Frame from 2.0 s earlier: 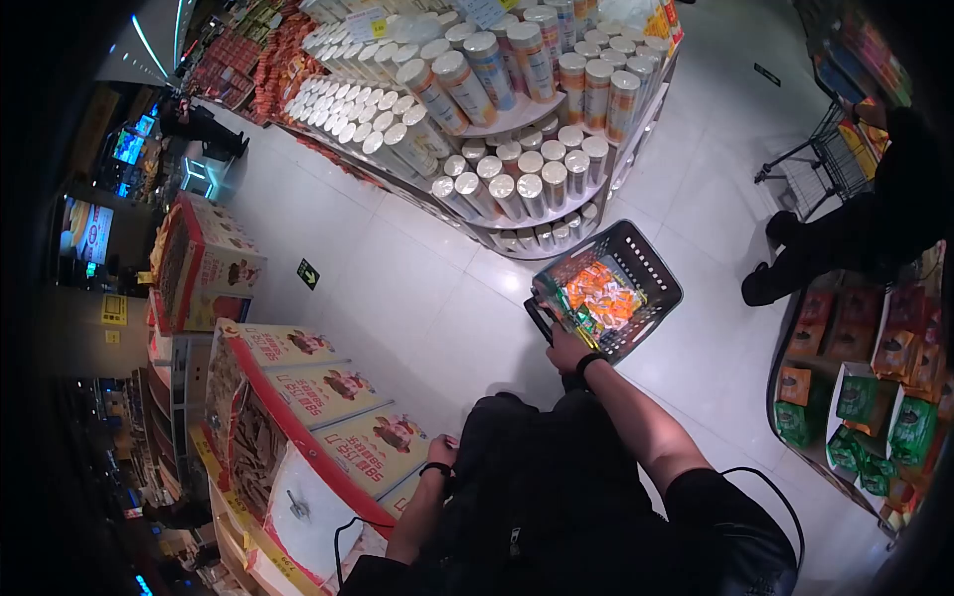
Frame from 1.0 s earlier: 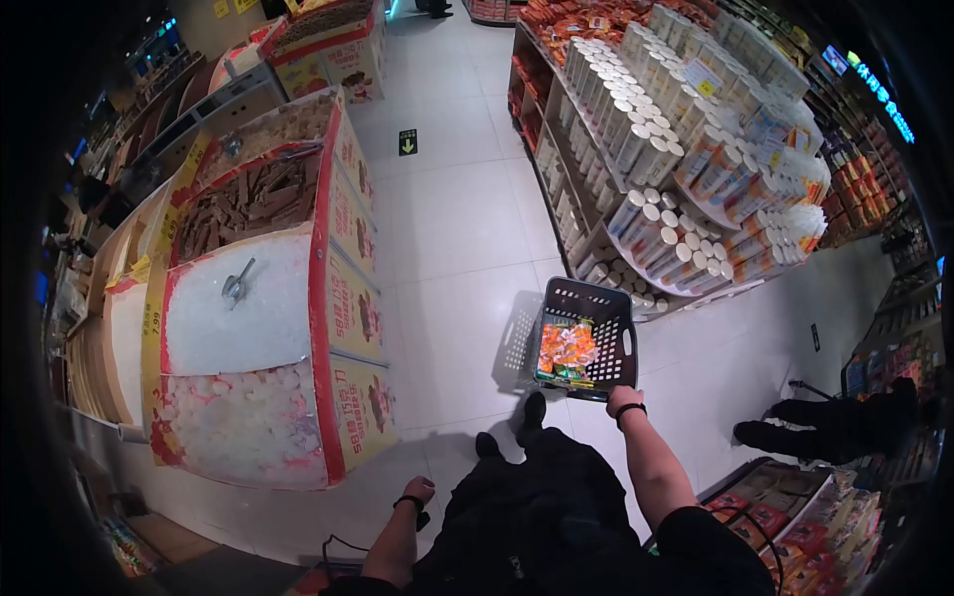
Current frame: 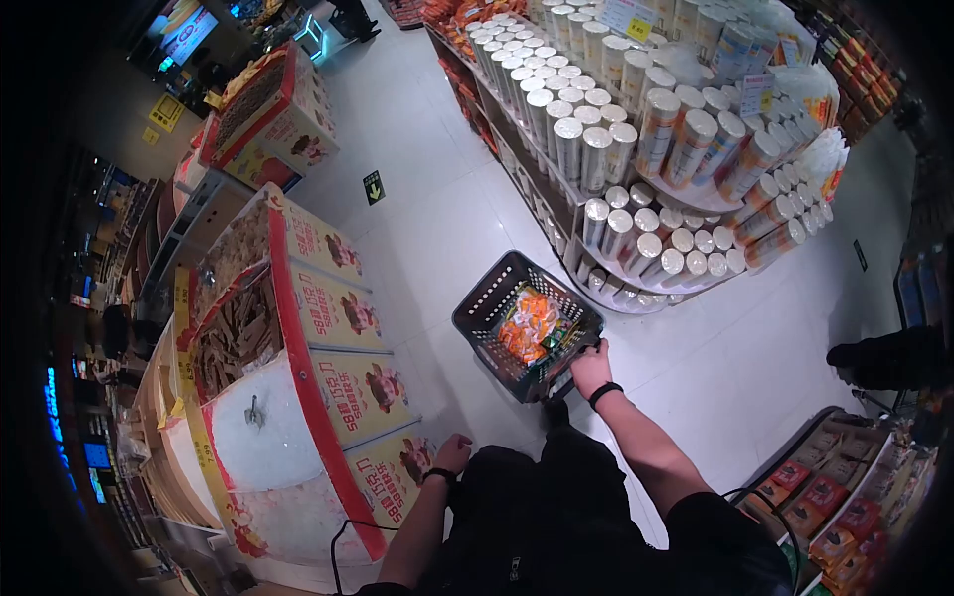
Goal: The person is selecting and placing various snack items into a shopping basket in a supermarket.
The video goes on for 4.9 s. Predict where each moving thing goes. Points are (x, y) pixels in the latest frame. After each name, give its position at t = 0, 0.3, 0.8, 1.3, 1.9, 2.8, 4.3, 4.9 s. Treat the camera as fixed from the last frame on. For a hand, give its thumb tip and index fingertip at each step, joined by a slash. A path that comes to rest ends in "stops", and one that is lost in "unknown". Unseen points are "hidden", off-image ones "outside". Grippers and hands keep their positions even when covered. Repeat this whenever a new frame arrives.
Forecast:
dark plastic shopping basket: (526, 326) (499, 300) (441, 248) (409, 182) (443, 163) (462, 126) stops
white cylindrical noodle pack: hidden hidden (567, 145) (567, 145) (567, 145) (559, 141) (486, 109) (538, 121)
left hand: (466, 447)/(467, 441) (488, 394)/(492, 396) (447, 331)/(444, 345) (420, 246)/(413, 229) (407, 213)/(406, 208) (480, 135)/(493, 132) (490, 104)/(510, 92) (494, 118)/(507, 98)
right hand: (581, 368)/(581, 367) (536, 344)/(538, 348) (469, 296)/(470, 299) (433, 224)/(429, 215) (574, 149)/(596, 143) (546, 126)/(576, 116) (484, 80)/(516, 57) (526, 75)/(559, 69)

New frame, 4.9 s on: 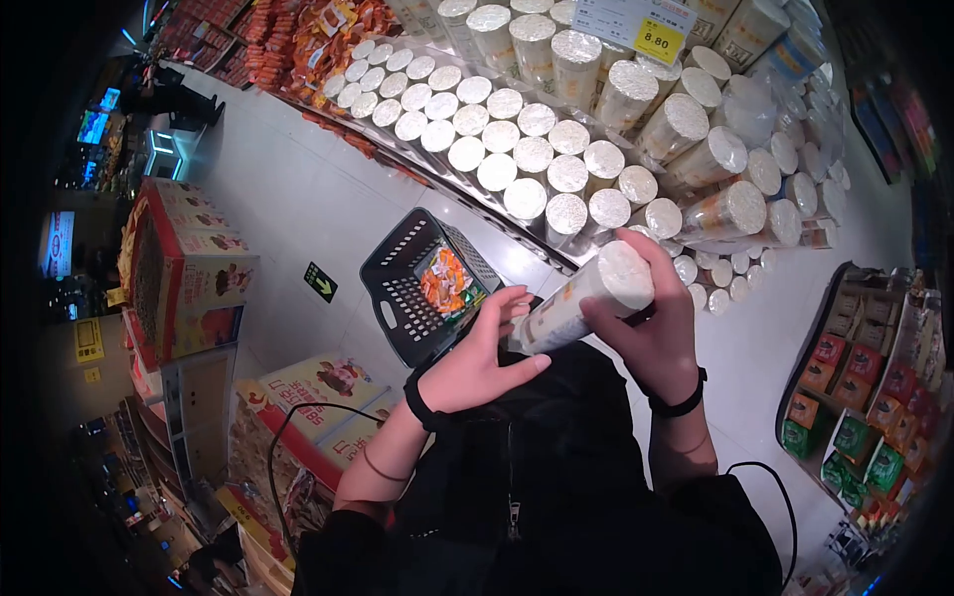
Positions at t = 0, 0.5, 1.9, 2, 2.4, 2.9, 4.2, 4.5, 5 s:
dark plastic shopping basket: (429, 286) (420, 289) (364, 264) (360, 262) (338, 253) (331, 231) stops
white cylindrical noodle pack: (584, 301) (589, 257) (566, 254) (546, 254) hidden hidden hidden hidden hidden
white cylindrical noodle pack: hidden hidden (452, 36) (452, 36) (452, 36) (459, 22) (336, 71) (325, 104) (314, 119)
left hand: (543, 363)/(524, 289) (436, 357)/(423, 347) (388, 313)/(384, 313) (379, 309)/(376, 309) (348, 288)/(345, 289) (318, 270)/(316, 276) (276, 93)/(263, 47) (286, 102)/(288, 69) (272, 105)/(280, 71)
right hand: (584, 305)/(618, 240) (579, 270)/(598, 232) (543, 269)/(559, 240) (518, 266)/(531, 239) (422, 202)/(427, 180) (396, 9)/outside (254, 55)/outside (247, 99)/(282, 37) (248, 107)/(279, 58)

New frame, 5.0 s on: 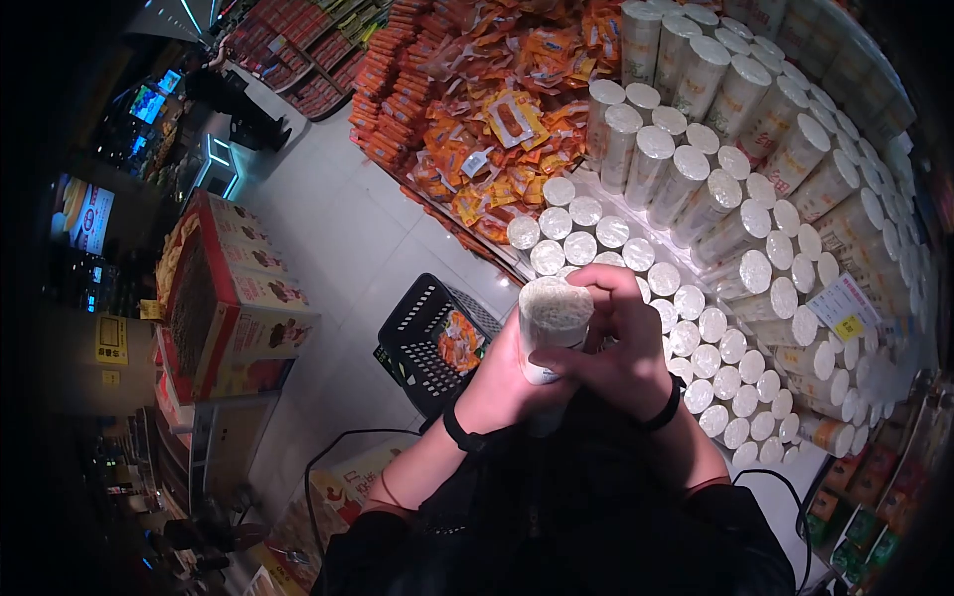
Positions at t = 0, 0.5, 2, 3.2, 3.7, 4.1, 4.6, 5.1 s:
white cylindrical noodle pack: (552, 328) (558, 344) (731, 241) hidden hidden hidden hidden hidden
white cylindrical noodle pack: (523, 235) (523, 235) (523, 235) (523, 235) (514, 249) (526, 238) (511, 247) (477, 256)
left hand: (581, 376)/(570, 300) (590, 383)/(592, 325) (468, 354)/(469, 345) (472, 372)/(472, 362) (469, 283)/(471, 269) (517, 235)/(514, 224) (479, 276)/(471, 263) (440, 420)/(437, 422)
right hand: (535, 362)/(577, 281) (566, 356)/(596, 293) (730, 241)/(762, 211) (531, 263)/(536, 233) (511, 230)/(514, 213) (512, 227)/(514, 218) (517, 228)/(516, 219) (504, 234)/(500, 217)

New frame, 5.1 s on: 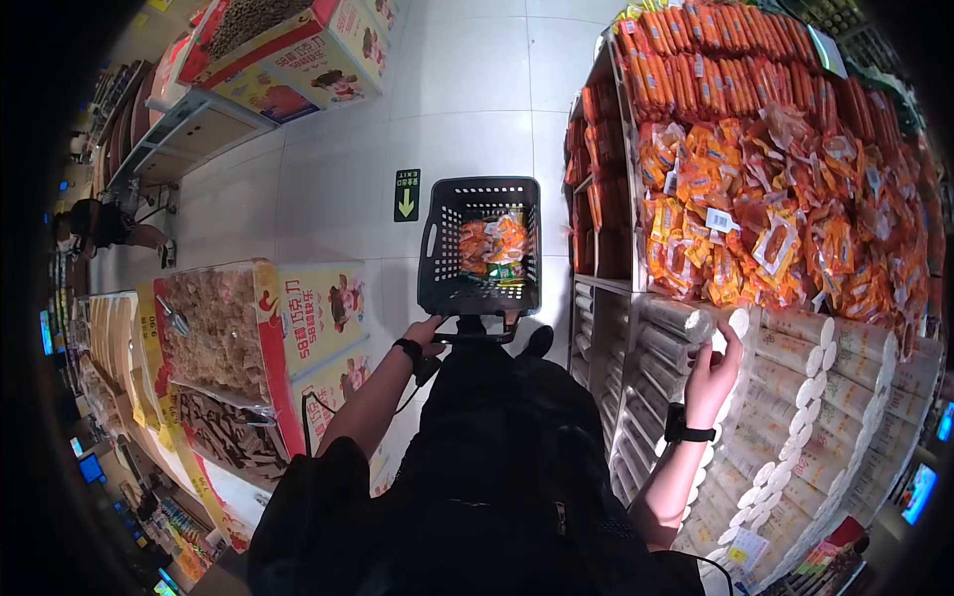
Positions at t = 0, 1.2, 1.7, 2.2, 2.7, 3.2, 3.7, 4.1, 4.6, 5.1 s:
dark plastic shopping basket: (480, 249) (461, 209) (456, 190) (444, 182) (445, 184) (443, 188) (444, 184) (449, 184) (465, 210) (479, 181)
bunch of orange snack packets: (493, 243) (493, 243) (493, 243) (502, 232) (496, 228) (508, 244) (505, 246) (499, 235) (512, 157) (865, 159)
left hand: (443, 331)/(433, 324) (398, 257)/(388, 264) (391, 248)/(386, 254) (391, 246)/(387, 252) (389, 246)/(385, 250) (391, 254)/(386, 258) (390, 249)/(386, 254) (389, 241)/(386, 243) (398, 259)/(388, 248) (411, 213)/(408, 205)
right hand: (712, 342)/(721, 325) (490, 227)/(489, 226) (476, 203)/(478, 198) (476, 216)/(474, 208) (476, 220)/(461, 211) (486, 228)/(477, 224) (490, 225)/(481, 223) (476, 214)/(476, 210) (499, 106)/(507, 92) (888, 135)/(897, 142)

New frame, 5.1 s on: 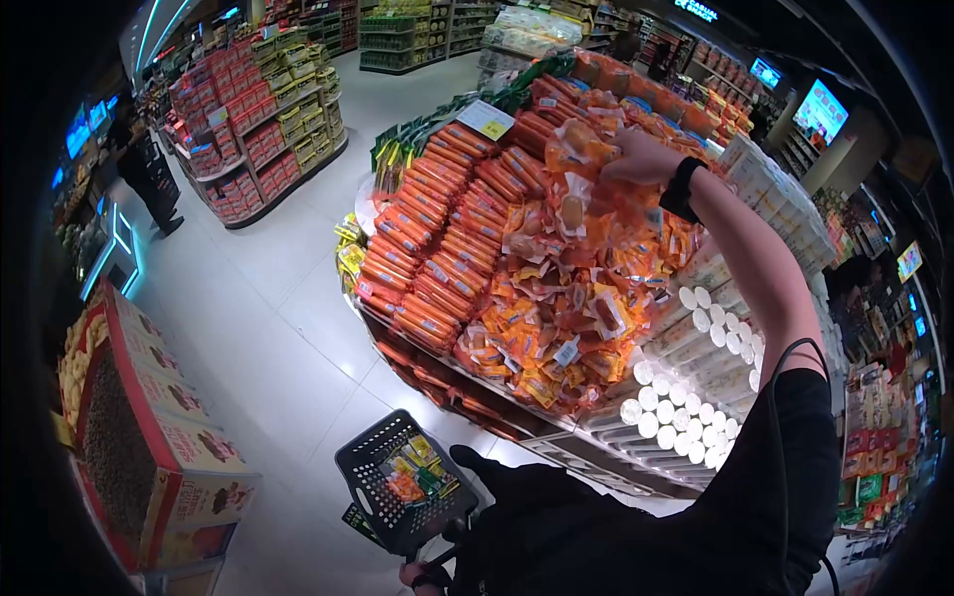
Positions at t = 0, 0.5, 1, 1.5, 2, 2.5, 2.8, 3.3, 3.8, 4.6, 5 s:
dark plastic shopping basket: (405, 481) (403, 469) (396, 464) (393, 456) (393, 454) (385, 466) (388, 466) (385, 470) (374, 461) (354, 456) (353, 451)
bunch of orange snack packets: (586, 173) (590, 189) (601, 162) (631, 131) (615, 149) (544, 229) (544, 229) (544, 229) hidden hidden hidden
green corn sausage bag: hidden hidden hidden hidden hidden (411, 467) (411, 467) (411, 467) (411, 467) (403, 464) (374, 471)
green corn sausage bag: hidden hidden hidden hidden hidden hidden hidden hidden hidden (409, 459) (380, 471)
left hand: (411, 552)/(401, 549) (401, 513)/(391, 509) (396, 500)/(389, 495) (392, 496)/(386, 492) (391, 491)/(387, 487) (392, 538)/(388, 533) (394, 534)/(384, 533) (392, 535)/(381, 536) (396, 541)/(383, 539) (389, 536)/(383, 538) (381, 529)/(376, 529)
right hand: (605, 176)/(609, 158) (605, 179)/(618, 164) (607, 138)/(617, 132) (664, 88)/(672, 98) (631, 130)/(640, 119) (527, 185)/(519, 179) (460, 465)/(444, 467) (459, 510)/(456, 511) (396, 474)/(402, 473) (412, 478)/(417, 479) (390, 468)/(393, 468)

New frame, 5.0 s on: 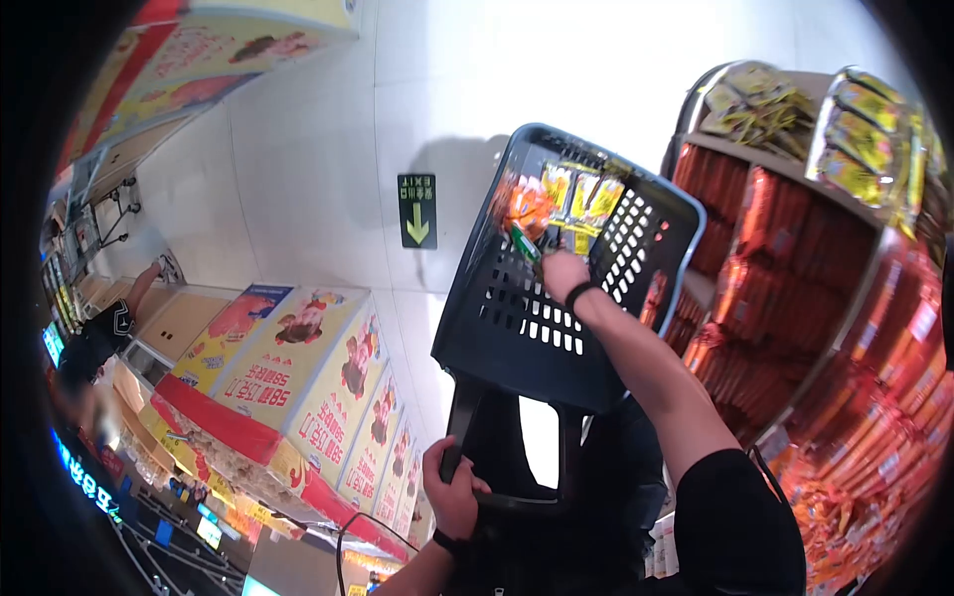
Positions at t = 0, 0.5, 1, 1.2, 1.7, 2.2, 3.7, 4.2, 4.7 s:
dark plastic shopping basket: (566, 271) (598, 194) (623, 165) stops
green corn sausage bag: (526, 244) (790, 401) (703, 470) (216, 552) hidden hidden hidden hidden hidden
green corn sausage bag: (532, 250) (826, 364) (741, 460) (259, 589) hidden hidden hidden hidden hidden
left hand: (466, 464)/(454, 440) (495, 405)/(480, 363) (530, 466)/(440, 296) (279, 576)/(147, 508) unknown
right hand: (550, 271)/(551, 272) (781, 451)/(771, 435) (682, 537)/(696, 505) outside unknown

